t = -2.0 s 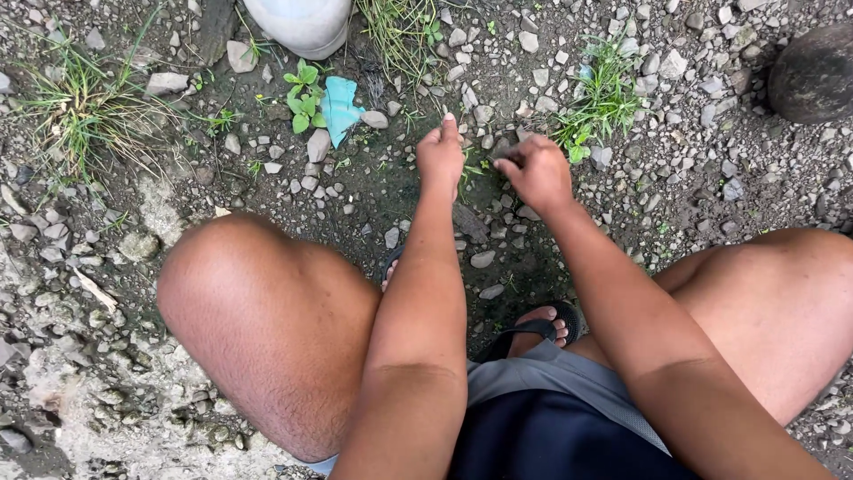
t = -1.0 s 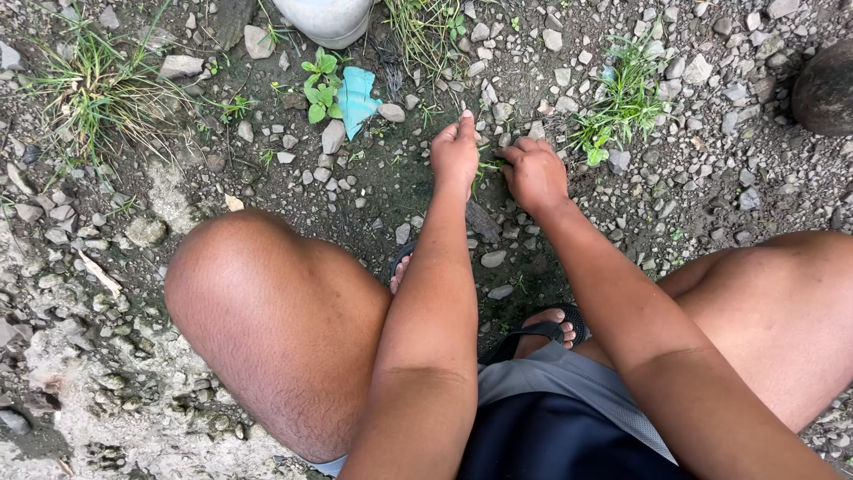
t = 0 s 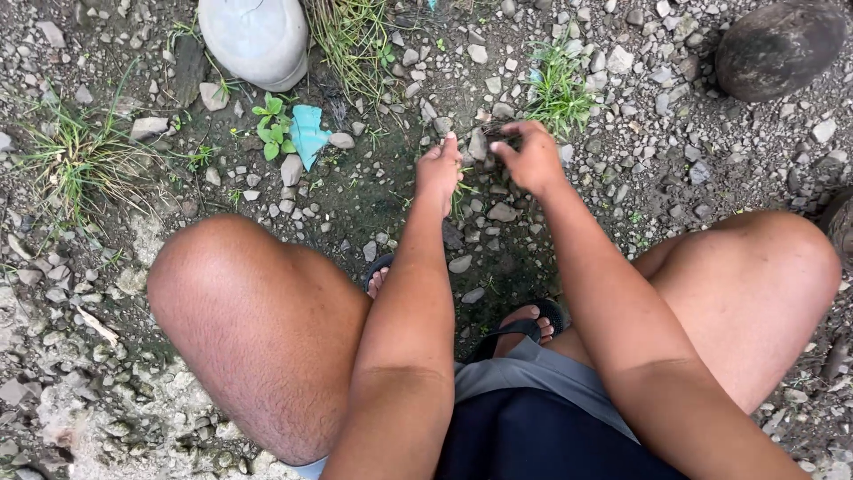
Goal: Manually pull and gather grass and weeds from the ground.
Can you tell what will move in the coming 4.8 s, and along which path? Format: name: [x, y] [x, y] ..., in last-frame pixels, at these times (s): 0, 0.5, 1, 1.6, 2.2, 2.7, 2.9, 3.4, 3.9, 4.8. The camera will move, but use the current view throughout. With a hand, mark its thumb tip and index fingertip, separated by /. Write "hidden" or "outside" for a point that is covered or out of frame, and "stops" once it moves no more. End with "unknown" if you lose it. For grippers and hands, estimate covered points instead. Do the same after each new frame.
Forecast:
bunch of grass and weeds: [461, 191] [494, 196] [509, 163] [526, 113] [481, 138] [486, 138] [491, 140] [495, 136] [521, 152] [520, 133]
left hand: [453, 135]/[461, 159] [487, 145]/[493, 160] [494, 106]/[504, 128] [508, 55]/[523, 81] [461, 91]/[475, 113] [466, 94]/[478, 118] [472, 93]/[483, 117] [479, 91]/[491, 113] [521, 98]/[522, 123] [505, 90]/[509, 109]
right hand: [491, 153]/[503, 137] [528, 162]/[540, 142] [543, 142]/[542, 136] [552, 84]/[562, 75] [512, 127]/[525, 102] [515, 118]/[542, 117] [520, 121]/[536, 124] [533, 115]/[545, 110] [527, 130]/[531, 118] [543, 84]/[551, 108]

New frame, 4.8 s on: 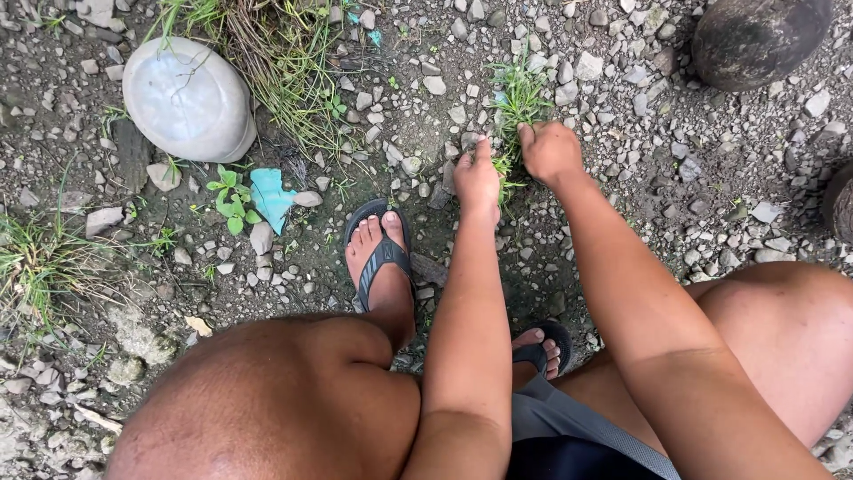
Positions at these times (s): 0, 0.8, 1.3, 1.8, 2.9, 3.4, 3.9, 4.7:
bunch of grass and weeds: [504, 176] [512, 195] [523, 160] [471, 137] [482, 171] [488, 168] [489, 156] [524, 150]
green grass tuft: [521, 96] [521, 96] [521, 96] [521, 96] [511, 98] [513, 99] [589, 72] [545, 119]
left hand: [482, 138]/[489, 150] [534, 137]/[510, 170] [552, 101]/[520, 120] [454, 98]/[457, 109] [486, 140]/[466, 169] [484, 133]/[468, 163] [480, 121]/[463, 151] [511, 110]/[505, 145]
right hand: [520, 125]/[531, 144] [520, 170]/[528, 176] [531, 142]/[539, 144] [551, 141]/[558, 145] [518, 126]/[537, 100] [518, 124]/[530, 133] [578, 100]/[586, 126] [544, 142]/[547, 149]

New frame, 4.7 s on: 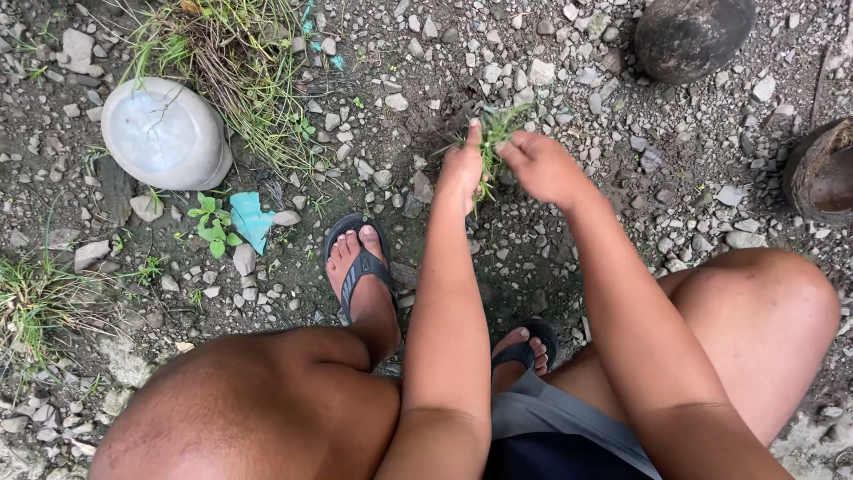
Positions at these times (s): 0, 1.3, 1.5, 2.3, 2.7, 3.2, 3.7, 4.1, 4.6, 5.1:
bunch of grass and weeds: [486, 157] [500, 159] [500, 161] [460, 169] [458, 174] [454, 173] [453, 191] [430, 203] [400, 206] [398, 207]
left hand: [471, 121]/[472, 155] [509, 133]/[493, 134] [508, 133]/[481, 137] [475, 145]/[463, 138] [473, 149]/[457, 144] [469, 149]/[449, 144] [460, 165]/[452, 164] [421, 175]/[432, 173] [393, 182]/[391, 182] [391, 182]/[392, 181]
right hand: [501, 148]/[507, 155] [567, 185]/[573, 183] [583, 159]/[580, 173] [491, 206]/[514, 211] [503, 230]/[507, 238] [488, 246]/[499, 241] [479, 180]/[492, 190] [441, 197]/[479, 191] [473, 188]/[492, 184] [447, 224]/[454, 219]

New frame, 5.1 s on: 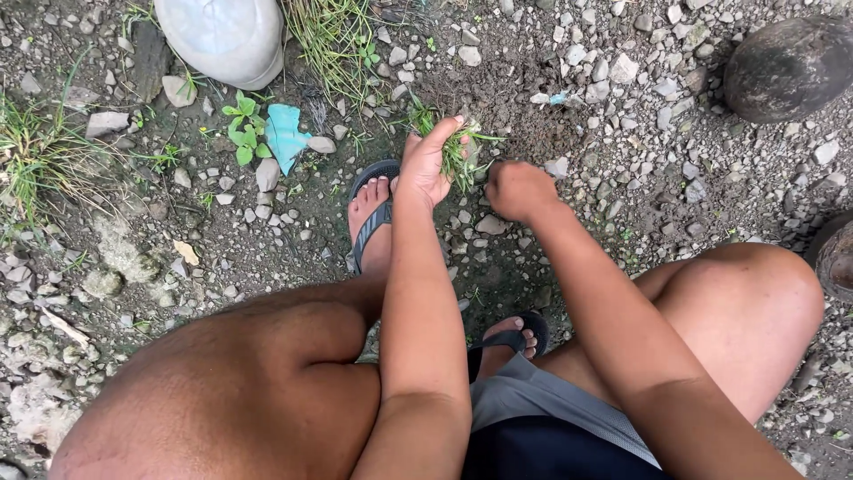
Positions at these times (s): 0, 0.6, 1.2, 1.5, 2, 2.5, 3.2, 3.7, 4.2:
bunch of grass and weeds: [454, 149] [447, 149] [448, 152] [462, 150] [505, 134] [531, 128] outside hidden hidden
left hand: [457, 120]/[457, 120] [447, 118]/[447, 121] [450, 122]/[448, 125] [463, 120]/[465, 118] [508, 102]/[520, 103] [546, 93]/[543, 91] outside/[810, 415] unknown
right hand: [490, 184]/[498, 182] [483, 173]/[493, 172] [470, 182]/[475, 174] [492, 148]/[494, 152] [524, 118]/[544, 130] [552, 120]/[553, 124] [823, 440]/[773, 446] unknown

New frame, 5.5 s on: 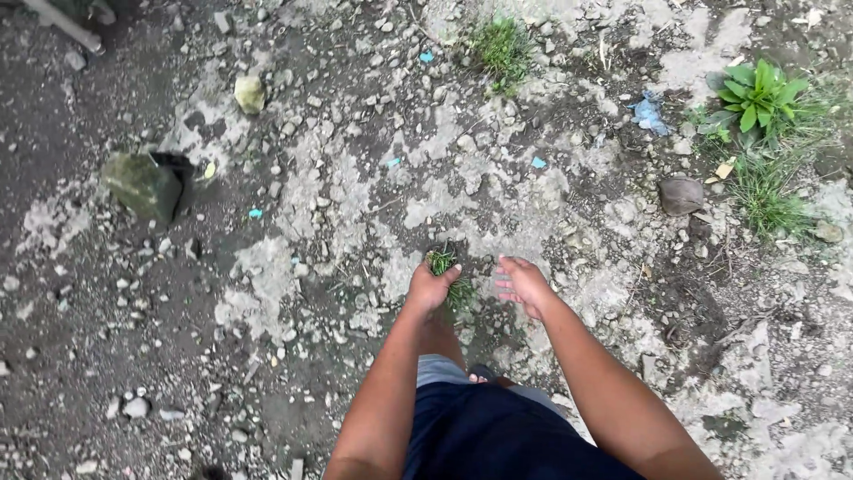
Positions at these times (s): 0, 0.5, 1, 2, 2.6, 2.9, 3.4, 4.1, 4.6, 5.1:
bunch of grass and weeds: [446, 271] [452, 133] [509, 26] hidden hidden hidden hidden hidden hidden hidden
left hand: [459, 270]/[450, 263] [464, 129]/[453, 135] [518, 16]/[504, 31] outside outside outside outside outside outside outside
right hand: [503, 259]/[498, 263] [499, 130]/[496, 142] [531, 26]/[526, 42] outside outside outside outside outside outside outside

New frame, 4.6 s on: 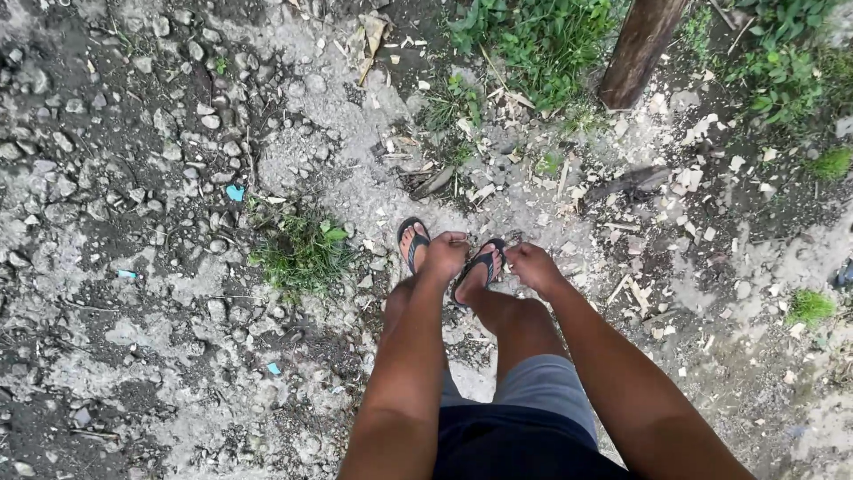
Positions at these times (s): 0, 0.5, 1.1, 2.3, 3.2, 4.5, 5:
small clump of thin grass: [446, 108] [446, 108] [446, 108] [451, 140] [409, 139] [430, 137] [422, 135]
left hand: [466, 246]/[464, 241] [443, 228]/[440, 235] [457, 141]/[441, 125] [453, 144]/[452, 153] [410, 133]/[421, 145] [441, 132]/[446, 136] [435, 133]/[414, 136]
right hand: [507, 255]/[507, 262] [475, 237]/[476, 242] [467, 168]/[465, 171] [466, 130]/[464, 134] [439, 129]/[441, 107] [446, 143]/[450, 147] [459, 149]/[472, 150]

